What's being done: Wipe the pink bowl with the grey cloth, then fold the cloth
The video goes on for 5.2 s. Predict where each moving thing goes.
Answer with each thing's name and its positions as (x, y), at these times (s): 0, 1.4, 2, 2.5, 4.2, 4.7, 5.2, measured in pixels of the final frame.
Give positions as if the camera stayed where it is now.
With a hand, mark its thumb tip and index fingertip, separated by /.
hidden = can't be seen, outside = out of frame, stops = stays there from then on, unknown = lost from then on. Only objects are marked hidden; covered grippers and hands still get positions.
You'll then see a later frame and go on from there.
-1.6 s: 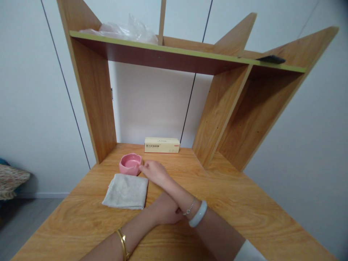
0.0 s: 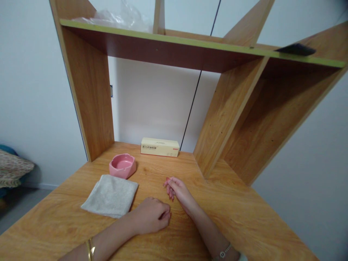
pink bowl: (122, 165) (122, 165) (122, 165) (122, 165) hidden (139, 166) (150, 177)
grey cloth: (111, 196) (111, 196) (111, 196) (111, 196) (179, 180) (173, 179) (163, 179)
right hand: (167, 178)/(165, 185) (166, 178)/(165, 186) (166, 179)/(165, 187) (166, 178)/(165, 186) (164, 184)/(170, 178) (179, 169)/(178, 171) (165, 168)/(163, 171)

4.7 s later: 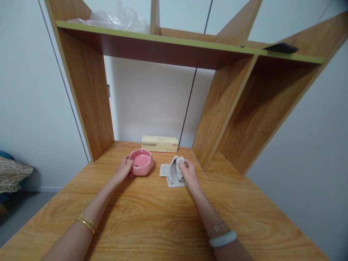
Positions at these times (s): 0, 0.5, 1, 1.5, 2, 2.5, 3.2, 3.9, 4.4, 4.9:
pink bowl: (141, 162) (153, 172) (158, 172) (161, 175) (159, 167) (162, 165) (157, 170) (161, 165) (157, 170) (141, 161)
grey cloth: (175, 172) (165, 172) (168, 175) (169, 175) (167, 178) (169, 177) (168, 176) (168, 180) (169, 176) (172, 167)
left hand: (132, 160)/(132, 159) (149, 169)/(149, 161) (158, 176)/(155, 159) (158, 180)/(161, 160) (159, 177)/(153, 156) (162, 176)/(151, 154) (154, 174)/(151, 158) (159, 172)/(151, 155) (155, 171)/(154, 158) (136, 158)/(136, 164)
right hand: (179, 163)/(179, 165) (167, 163)/(164, 165) (167, 171)/(172, 161) (169, 168)/(173, 156) (168, 168)/(175, 156) (172, 166)/(174, 158) (168, 166)/(176, 155) (170, 168)/(173, 159) (167, 168)/(175, 151) (172, 150)/(173, 141)

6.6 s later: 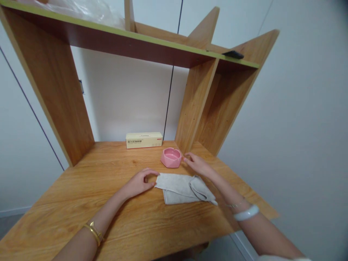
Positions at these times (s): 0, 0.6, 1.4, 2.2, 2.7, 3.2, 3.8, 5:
grey cloth: (185, 188) (192, 188) (193, 192) (193, 193) (193, 191) (191, 188) (194, 187) (182, 182)
left hand: (156, 184)/(159, 176) (163, 179)/(163, 180) (171, 186)/(170, 186) (172, 216)/(181, 203) (171, 194)/(169, 189) (166, 183)/(166, 179) (184, 191)/(187, 188) (167, 183)/(170, 179)
right hand: (182, 159)/(183, 159) (219, 177)/(216, 170) (219, 185)/(213, 185) (217, 186)/(223, 190) (216, 178)/(221, 180) (214, 179)/(219, 181) (206, 173)/(208, 172) (189, 171)/(188, 165)

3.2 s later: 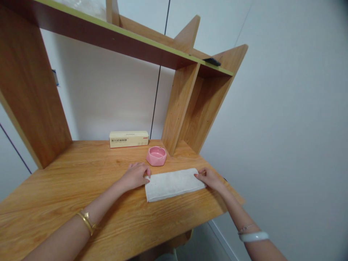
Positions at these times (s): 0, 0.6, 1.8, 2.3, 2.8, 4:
grey cloth: (174, 184) (176, 182) (165, 179) (166, 180) (168, 177) (168, 177)
left hand: (150, 181)/(150, 177) (167, 187)/(170, 184) (150, 181)/(154, 177) (157, 192)/(158, 189) (126, 163)/(123, 173) (125, 164)/(123, 172)
right hand: (195, 174)/(200, 176) (188, 169)/(189, 168) (173, 168)/(172, 163) (165, 162)/(160, 159) (134, 175)/(126, 171) (128, 185)/(120, 184)

